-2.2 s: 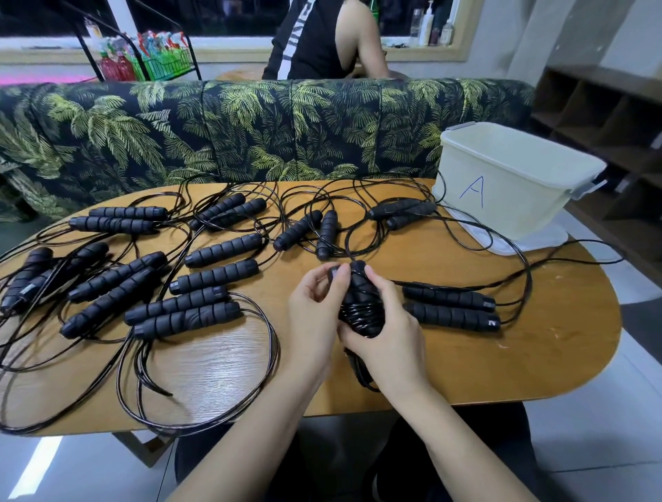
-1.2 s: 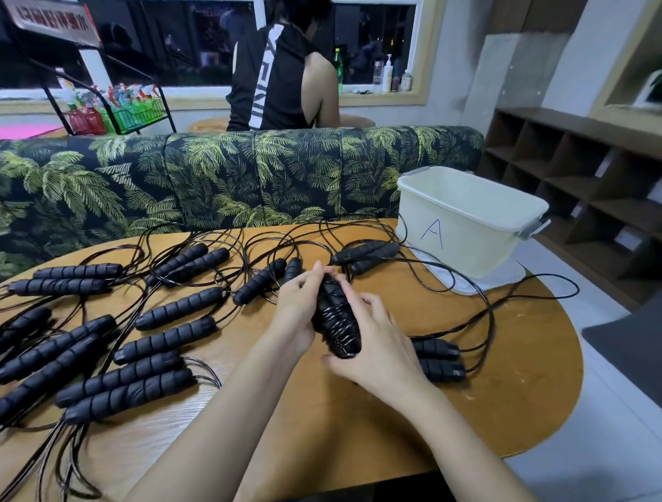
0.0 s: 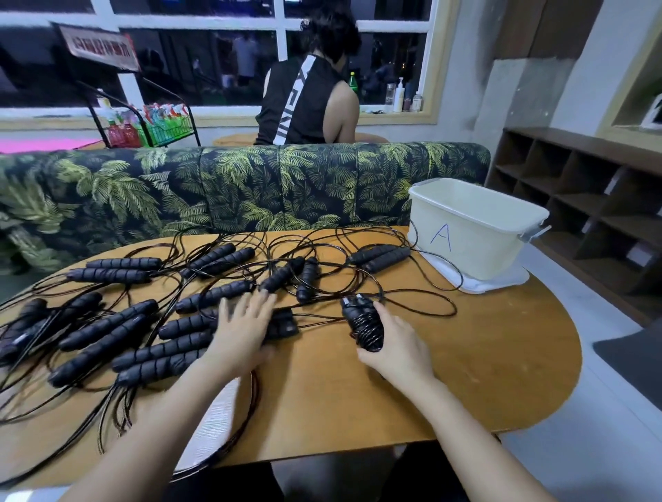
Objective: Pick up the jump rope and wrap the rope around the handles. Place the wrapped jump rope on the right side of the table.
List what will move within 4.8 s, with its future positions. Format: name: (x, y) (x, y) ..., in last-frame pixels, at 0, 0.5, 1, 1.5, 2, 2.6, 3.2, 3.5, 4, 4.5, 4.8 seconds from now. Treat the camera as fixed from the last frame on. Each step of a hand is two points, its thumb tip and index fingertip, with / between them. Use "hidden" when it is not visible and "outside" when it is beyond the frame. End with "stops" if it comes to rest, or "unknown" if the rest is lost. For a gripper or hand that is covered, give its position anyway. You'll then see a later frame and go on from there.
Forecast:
black jump rope with foam handles: (364, 322) (411, 279) (417, 257) (432, 260) (441, 263) (425, 265) (436, 279) stops
black jump rope with foam handles: (264, 326) (263, 301) (263, 301) (263, 301) (263, 301) (263, 301) (246, 330) (245, 325) (247, 321) (306, 349) (305, 380)
black jump rope with foam handles: (379, 257) (383, 253) (369, 253) (333, 258) (333, 258) (338, 265) (333, 270) stops
black jump rope with foam handles: (295, 277) (295, 277) (284, 280) (279, 280) (271, 282) stops
left hand: (275, 340)/(273, 291) (374, 272)/(369, 261) (361, 267)/(364, 249) (411, 269)/(400, 248) (365, 259)/(377, 245) (330, 270)/(344, 257) (228, 330)/(234, 321) (236, 318)/(234, 312) (259, 336)/(256, 299) (314, 378)/(302, 328) (323, 400)/(306, 356)
right hand: (357, 345)/(376, 297) (402, 293)/(429, 257) (410, 270)/(429, 240) (421, 270)/(443, 245) (432, 274)/(457, 251) (416, 275)/(434, 250) (294, 329)/(291, 325) (274, 331)/(272, 308) (277, 344)/(274, 306) (332, 374)/(329, 317) (329, 403)/(328, 343)

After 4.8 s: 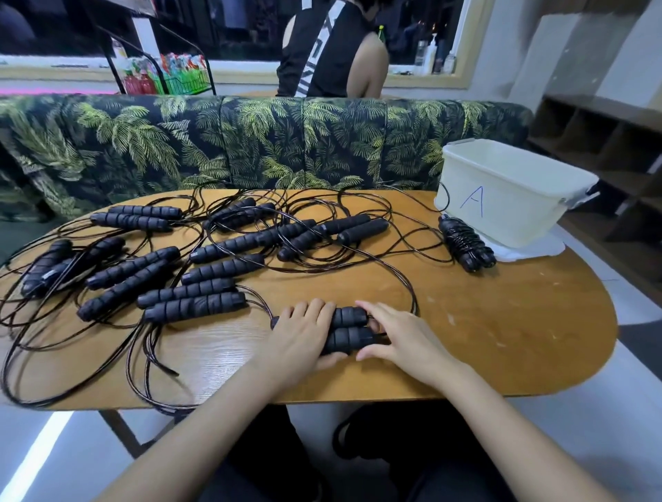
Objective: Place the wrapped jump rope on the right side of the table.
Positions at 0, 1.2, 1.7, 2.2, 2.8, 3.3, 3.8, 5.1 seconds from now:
black jump rope with foam handles: (329, 330) (367, 273) (327, 268) (323, 288) (329, 257) (336, 299) (329, 242) (340, 279)
left hand: (344, 352)/(328, 310) (383, 293)/(371, 278) (319, 241)/(355, 251) (338, 319)/(325, 278) (346, 275)/(326, 258) (344, 328)/(335, 284) (348, 270)/(322, 253) (360, 308)/(344, 258)
right hand: (351, 355)/(352, 297) (365, 296)/(359, 313) (359, 287)/(351, 304) (383, 281)/(395, 300) (363, 299)/(360, 319) (350, 279)/(362, 294) (355, 284)/(350, 304) (364, 296)/(364, 260)

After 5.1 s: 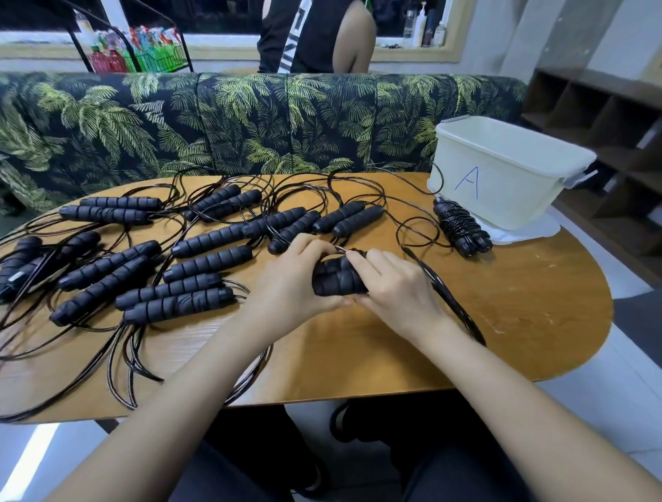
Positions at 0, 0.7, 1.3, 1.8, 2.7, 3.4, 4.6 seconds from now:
black jump rope with foam handles: (333, 275) (338, 241) (314, 274) (343, 262) (320, 242) (352, 312) (362, 279)
left hand: (354, 302)/(336, 249) (331, 272)/(319, 247) (313, 313)/(289, 270) (340, 292)/(317, 255) (329, 268)/(282, 235) (341, 335)/(327, 271) (367, 298)/(329, 256)
right hand: (358, 287)/(357, 250) (351, 294)/(354, 313) (342, 269)/(348, 279) (354, 302)/(354, 314) (329, 258)/(339, 265) (347, 262)/(362, 266) (372, 319)/(345, 234)

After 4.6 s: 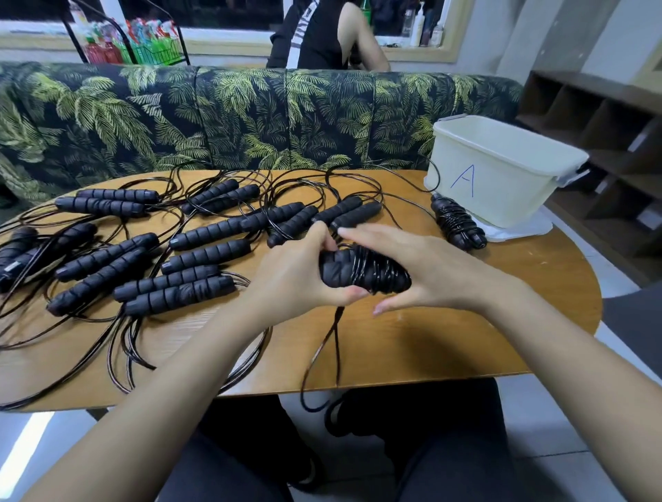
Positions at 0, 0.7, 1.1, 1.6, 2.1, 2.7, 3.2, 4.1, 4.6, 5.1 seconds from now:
black jump rope with foam handles: (360, 270) (361, 268) (350, 315) (355, 281) (365, 270) (369, 291) (364, 296) (364, 301) (362, 290) (363, 298)
left hand: (365, 289)/(328, 248) (359, 303)/(355, 319) (330, 272)/(331, 270) (351, 241)/(348, 246) (345, 247)/(344, 256) (340, 261)/(347, 263) (319, 271)/(334, 257) (323, 272)/(335, 277) (335, 247)/(347, 258) (346, 239)/(368, 258)
right hand: (370, 309)/(344, 227) (379, 308)/(362, 236) (364, 338)/(343, 285) (359, 314)/(369, 260) (351, 300)/(387, 260) (357, 329)/(381, 246) (365, 347)/(370, 267) (370, 354)/(370, 275) (358, 337)/(372, 264) (337, 344)/(378, 260)

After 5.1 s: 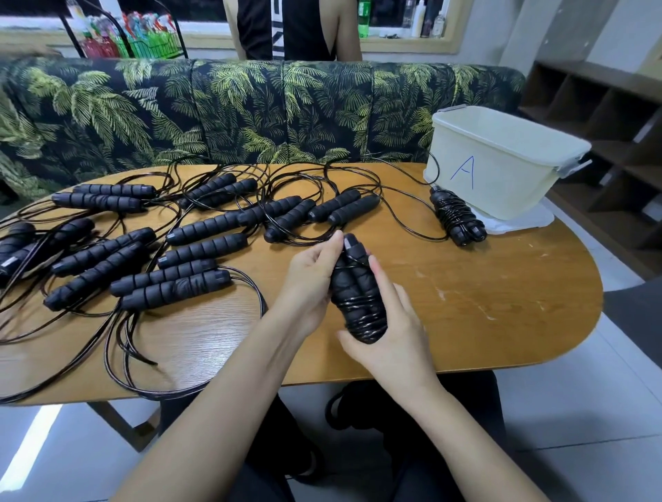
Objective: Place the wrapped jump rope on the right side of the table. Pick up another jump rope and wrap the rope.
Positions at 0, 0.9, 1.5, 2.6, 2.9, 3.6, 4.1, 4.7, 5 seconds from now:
black jump rope with foam handles: (357, 290) (420, 260) (426, 204) (422, 210) (422, 210) (424, 218) stops
black jump rope with foam handles: (344, 208) (344, 208) (344, 208) (315, 208) (312, 204) (314, 225) (321, 228) (319, 290) (336, 291)
black jump rope with foam handles: (279, 216) (279, 216) (279, 216) (279, 216) (279, 216) (279, 216) (262, 209) (251, 207) (251, 207)
left hand: (341, 231)/(364, 251) (404, 213)/(419, 226) (432, 195)/(425, 210) (396, 212)/(406, 183) (386, 217)/(389, 215) (305, 261)/(334, 250) (287, 215)/(288, 200) (315, 311)/(316, 303) (323, 316)/(325, 299)
right hand: (333, 337)/(372, 252) (415, 261)/(417, 257) (426, 219)/(439, 193) (418, 231)/(429, 210) (416, 236)/(432, 208) (348, 213)/(339, 193) (333, 241)/(323, 220) (333, 318)/(312, 288) (343, 258)/(339, 258)

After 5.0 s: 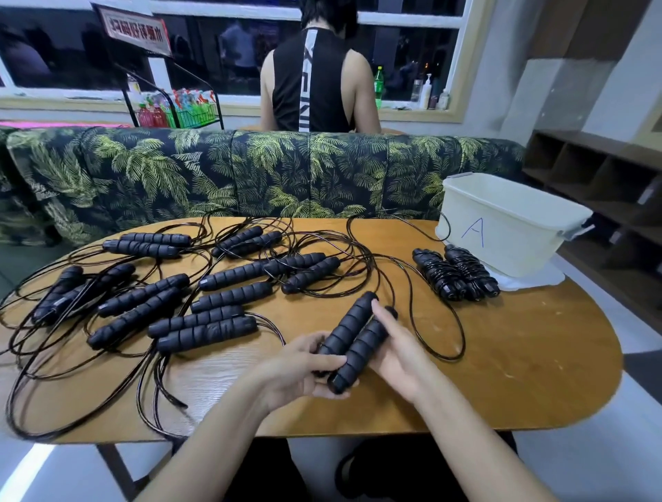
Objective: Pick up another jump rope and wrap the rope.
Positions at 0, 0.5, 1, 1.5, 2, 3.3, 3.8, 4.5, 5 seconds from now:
black jump rope with foam handles: (355, 342) (342, 325) (325, 349) (318, 302) (332, 294) (319, 281) (339, 338) (333, 305) (331, 279)
left hand: (348, 366)/(348, 349) (320, 365)/(317, 318) (343, 363)/(313, 320) (332, 312)/(316, 286) (334, 261)/(357, 286) (334, 292)/(305, 272) (348, 358)/(351, 320) (357, 319)/(323, 292) (340, 284)/(337, 291)
right hand: (366, 310)/(361, 310) (336, 315)/(329, 309) (339, 369)/(336, 309) (372, 303)/(362, 310) (348, 310)/(337, 321) (374, 298)/(368, 314) (351, 330)/(349, 342) (359, 285)/(361, 294) (366, 317)/(365, 341)

